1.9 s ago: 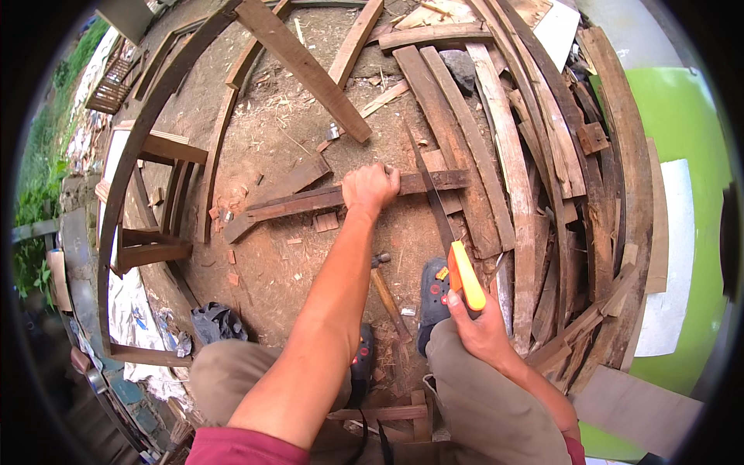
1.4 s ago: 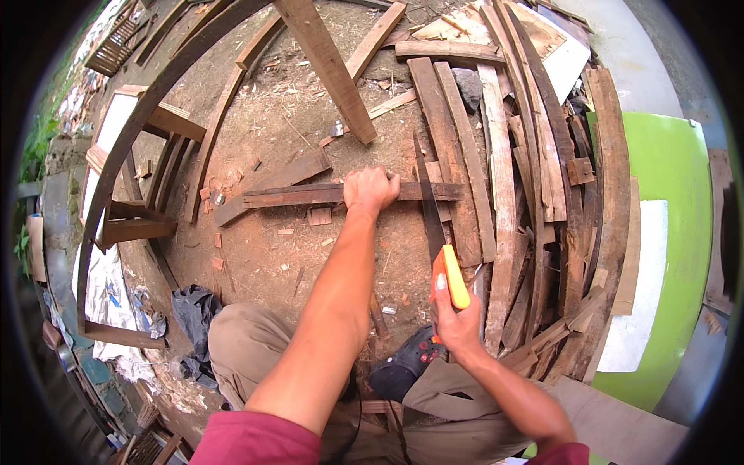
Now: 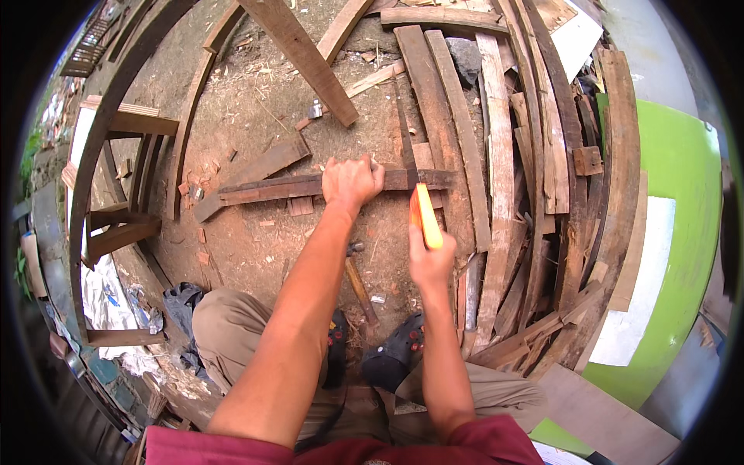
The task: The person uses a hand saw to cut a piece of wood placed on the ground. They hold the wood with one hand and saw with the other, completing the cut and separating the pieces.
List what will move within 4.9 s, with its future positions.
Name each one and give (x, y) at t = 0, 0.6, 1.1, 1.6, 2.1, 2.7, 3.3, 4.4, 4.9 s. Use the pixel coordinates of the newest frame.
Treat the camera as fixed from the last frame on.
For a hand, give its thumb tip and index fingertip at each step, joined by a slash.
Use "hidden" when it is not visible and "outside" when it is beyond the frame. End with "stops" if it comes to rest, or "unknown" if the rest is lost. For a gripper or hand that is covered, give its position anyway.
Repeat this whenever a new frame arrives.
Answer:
hand saw with orange and yellow handle: (413, 172) (409, 192) (411, 218) (412, 235) (418, 252) (415, 279) (417, 216) (418, 190) (397, 184)
dark wooden beam with white streak: (334, 184) (335, 185) (331, 185) (330, 181) (330, 183) (334, 181) (332, 179) (334, 170) (335, 157)
left hand: (376, 166)/(364, 168) (373, 167)/(361, 169) (373, 167)/(362, 170) (372, 161)/(361, 166) (372, 161)/(362, 166) (371, 166)/(357, 168) (372, 160)/(360, 164) (371, 135)/(354, 145) (371, 122)/(359, 123)
right hand: (413, 243)/(412, 258) (399, 257)/(401, 267) (404, 280)/(405, 285) (404, 298)/(407, 304) (413, 310)/(413, 310) (411, 331)/(413, 336) (418, 281)/(418, 288) (419, 252)/(417, 264) (388, 249)/(388, 249)

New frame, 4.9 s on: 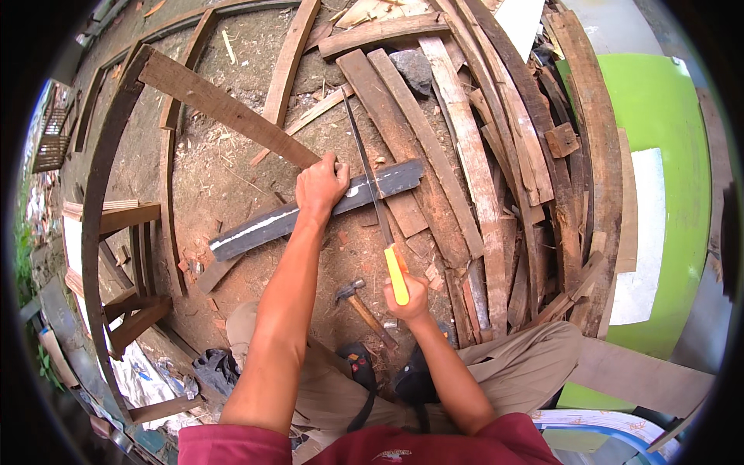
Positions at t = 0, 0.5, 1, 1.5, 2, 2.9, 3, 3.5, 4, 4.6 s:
hand saw with orange and yellow handle: (381, 219) (376, 216) (414, 330) (487, 393) (433, 445) (324, 420) (311, 425) (226, 457) outside (234, 452)
dark wooden beam with white streak: (316, 207) (314, 202) (317, 229) hidden hidden (324, 309) stops
flat brown wooden plank: (565, 300) (565, 300) (565, 300) (565, 300) (565, 300) (550, 315) (556, 327) (615, 370) outside (471, 264)
left hand: (342, 163)/(331, 166) (340, 154)/(331, 155) (338, 242)/(337, 234) (384, 359)/(372, 336) (354, 421)/(359, 400) (301, 436)/(307, 413) (298, 437)/(303, 415) (255, 456)/(250, 443) outside outside/(243, 458)
right hand: (387, 282)/(388, 282) (386, 278)/(389, 278) (417, 365)/(420, 361) (416, 430)/(430, 413) outside (506, 341)/(520, 339) (508, 351)/(522, 347) (577, 363)/(593, 341) (482, 453)/(485, 384) (472, 242)/(474, 226)

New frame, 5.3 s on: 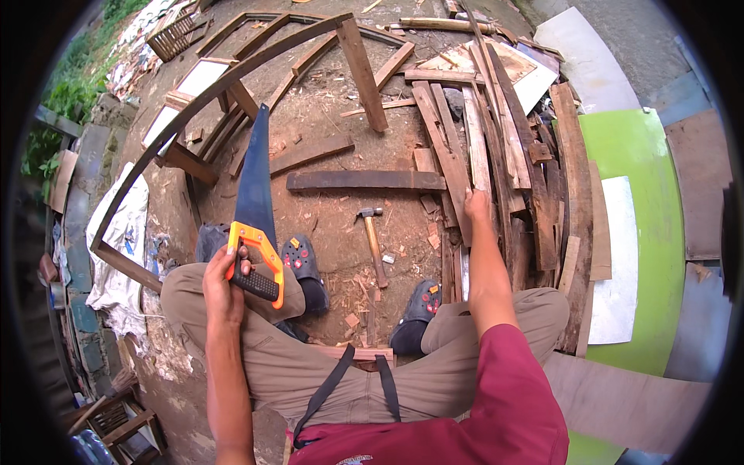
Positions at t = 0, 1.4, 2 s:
hand saw with orange and yellow handle: (255, 212) (318, 191) (331, 193)
flat brown wooden plank: (446, 157) (465, 194) (465, 194)
left hand: (229, 249)/(240, 242) (264, 248)/(267, 245) (282, 238)/(283, 233)
right hand: (461, 187)/(469, 187) (567, 197)/(568, 194) (458, 324)/(478, 322)

